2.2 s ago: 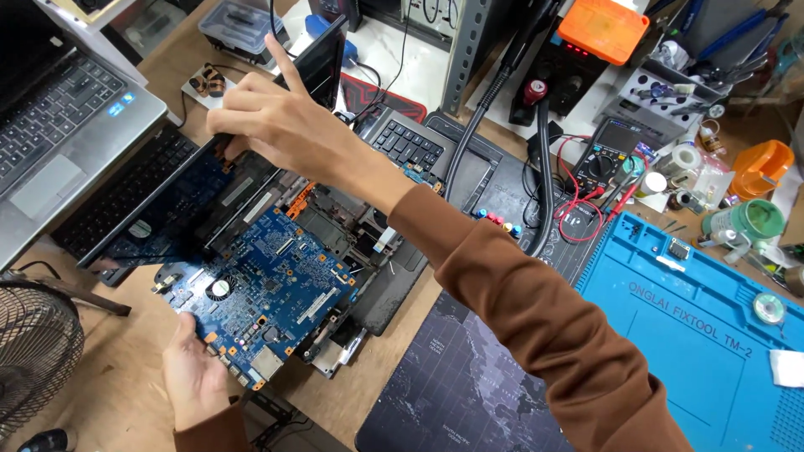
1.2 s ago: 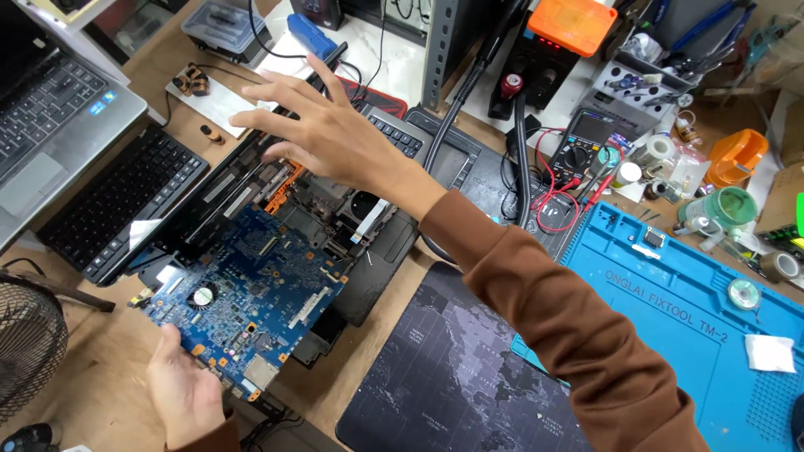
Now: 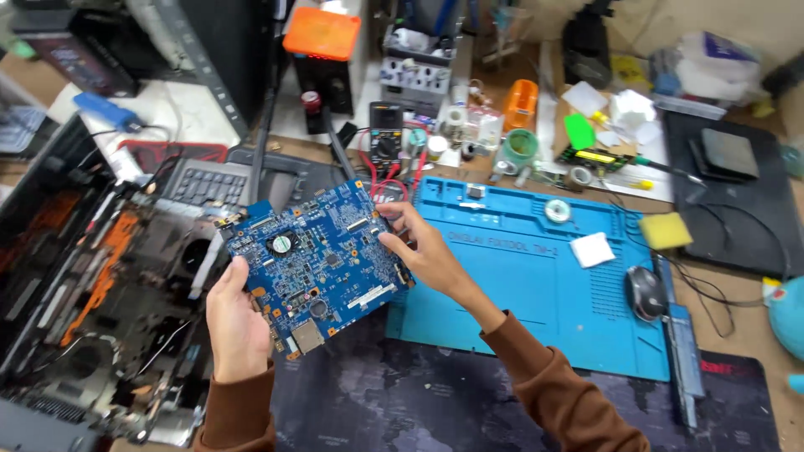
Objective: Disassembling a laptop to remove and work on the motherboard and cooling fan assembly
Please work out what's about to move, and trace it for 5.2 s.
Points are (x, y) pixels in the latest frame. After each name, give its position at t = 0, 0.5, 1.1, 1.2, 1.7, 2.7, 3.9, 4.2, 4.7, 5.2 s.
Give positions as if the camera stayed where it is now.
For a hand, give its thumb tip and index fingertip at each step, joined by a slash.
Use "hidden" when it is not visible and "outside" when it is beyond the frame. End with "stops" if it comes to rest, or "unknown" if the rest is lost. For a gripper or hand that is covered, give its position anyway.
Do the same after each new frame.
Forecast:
blue laptop motherboard with cooling fan: (317, 267) (420, 268) (487, 259) (465, 261) (424, 252) (469, 269) (476, 281) (481, 286) (498, 287) (504, 287)
small cable with connector: hidden hidden hidden hidden hidden hidden (546, 232) (552, 238) (559, 243) (564, 240)
left hand: (238, 258)/(258, 243) (357, 230)/(358, 227) (455, 217)/(449, 226) (467, 228)/(475, 247) (436, 216)/(444, 234) (389, 208)/(413, 221) (424, 235)/(417, 248) (485, 235)/(474, 208) (532, 244)/(526, 226) (534, 245)/(525, 229)
right hand: (381, 235)/(374, 211) (483, 257)/(482, 246) (551, 236)/(531, 226) (531, 235)/(504, 221) (498, 245)/(500, 233) (534, 239)/(528, 237) (561, 238)/(553, 244) (552, 245)/(544, 228) (554, 253)/(553, 241) (554, 242)/(550, 242)

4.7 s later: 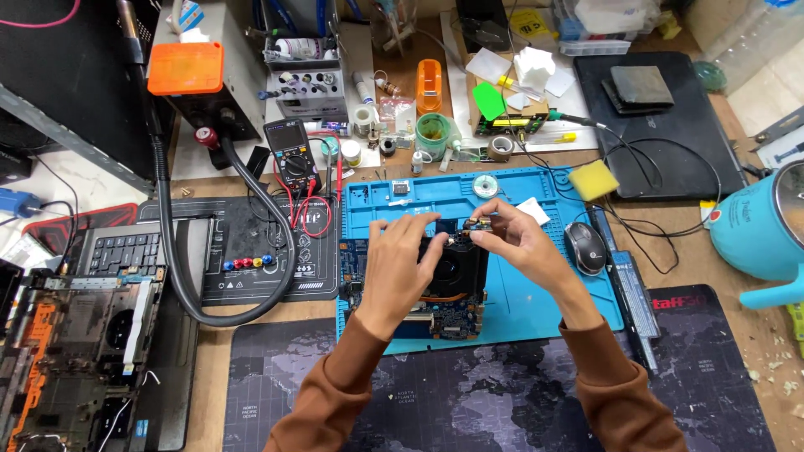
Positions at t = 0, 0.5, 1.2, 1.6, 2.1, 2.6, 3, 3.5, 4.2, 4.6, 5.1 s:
small cable with connector: (480, 225) (478, 223) (473, 222) (473, 222) (473, 223) (472, 222) (519, 184) (484, 221) (464, 196) (452, 186) (448, 183)
left hand: (447, 236)/(441, 218) (449, 236)/(438, 221) (445, 238)/(435, 224) (446, 239)/(434, 224) (447, 240)/(435, 224) (446, 239)/(435, 223) (446, 240)/(435, 224) (437, 227)/(421, 200) (444, 280)/(429, 235) (431, 262)/(427, 232) (389, 232)/(393, 219)
right hand: (475, 237)/(474, 224) (467, 229)/(464, 229) (468, 227)/(461, 227) (466, 225)/(460, 226) (466, 227)/(459, 227) (464, 226)/(459, 225) (500, 187)/(498, 189) (475, 226)/(473, 223) (464, 197)/(466, 192) (455, 185)/(453, 183) (453, 189)/(450, 184)

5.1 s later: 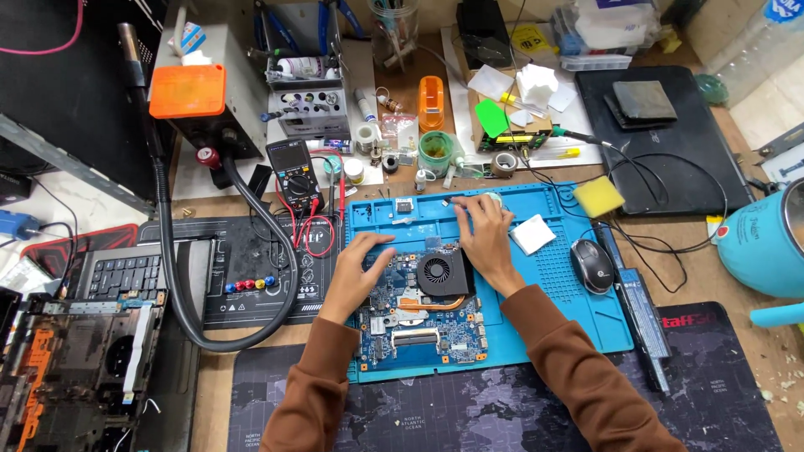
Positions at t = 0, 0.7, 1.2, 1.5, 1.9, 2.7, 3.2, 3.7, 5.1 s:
blue precision screwdriver: hidden hidden (270, 116) (270, 116) (270, 116) (270, 116) (270, 116) (268, 117) (448, 232)
left hand: (392, 252)/(396, 239) (381, 246)/(389, 236) (379, 245)/(387, 237) (375, 243)/(386, 236) (361, 227)/(371, 222) (287, 177)/(302, 182) (286, 178)/(305, 183) (291, 177)/(308, 185) (402, 273)/(408, 265)
right hand: (456, 208)/(453, 202) (455, 208)/(453, 205) (453, 211)/(454, 212) (448, 212)/(462, 225) (449, 210)/(461, 225) (325, 159)/(331, 158) (274, 121)/(265, 112) (273, 116)/(262, 109) (445, 241)/(466, 211)

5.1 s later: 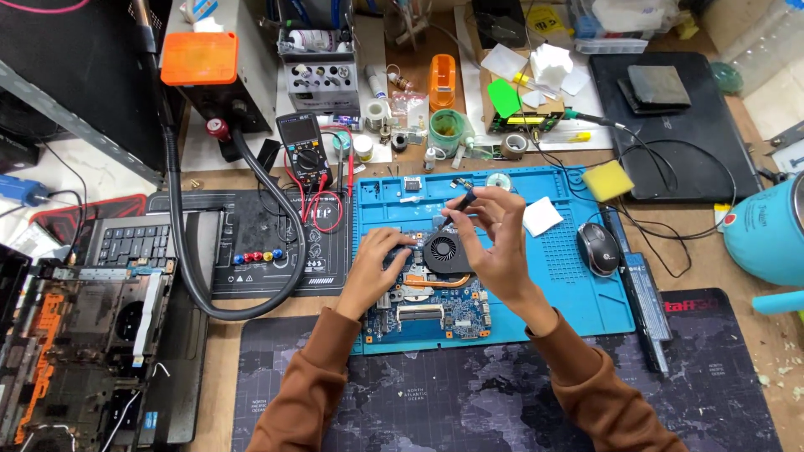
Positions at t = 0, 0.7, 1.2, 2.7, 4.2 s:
blue precision screwdriver: (460, 207) (435, 227) (427, 233) (411, 225) (419, 226)
left hand: (409, 251)/(416, 243) (415, 267)/(417, 264) stops
right hand: (456, 216)/(479, 185) (433, 237)/(447, 210) (424, 243)/(434, 220) (400, 243)/(408, 226) (423, 232)/(427, 222)

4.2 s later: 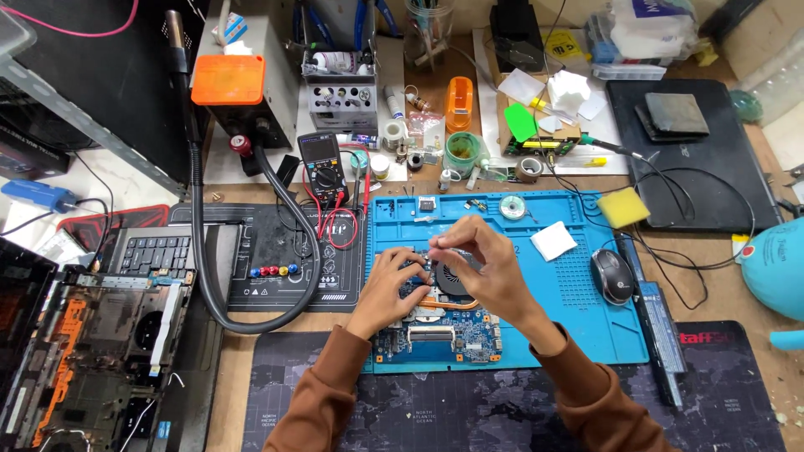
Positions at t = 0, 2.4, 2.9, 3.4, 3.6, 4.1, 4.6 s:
blue precision screwdriver: (433, 250) (419, 247) (423, 250) (429, 245) (429, 243) (440, 241) (445, 276)
left hand: (429, 289)/(424, 286) (433, 260)/(447, 247) (434, 265)/(449, 252) (437, 259)/(447, 249) (433, 254)/(442, 253) (446, 254)/(444, 252) (408, 290)/(417, 281)

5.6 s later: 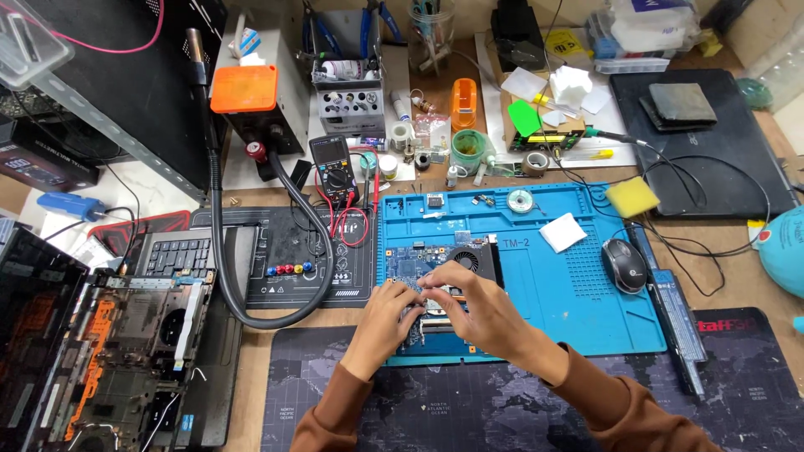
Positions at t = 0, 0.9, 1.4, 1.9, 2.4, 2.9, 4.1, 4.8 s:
blue precision screwdriver: (423, 286) (426, 277) (429, 276) (419, 277) (416, 276) (419, 276) (419, 283) (410, 275)
right hand: (427, 298)/(427, 285) (432, 287)/(432, 274) (431, 286)/(434, 272) (420, 288)/(421, 282) (420, 284)/(420, 276) (417, 285)/(423, 279) (412, 288)/(422, 284) (422, 276)/(419, 268)

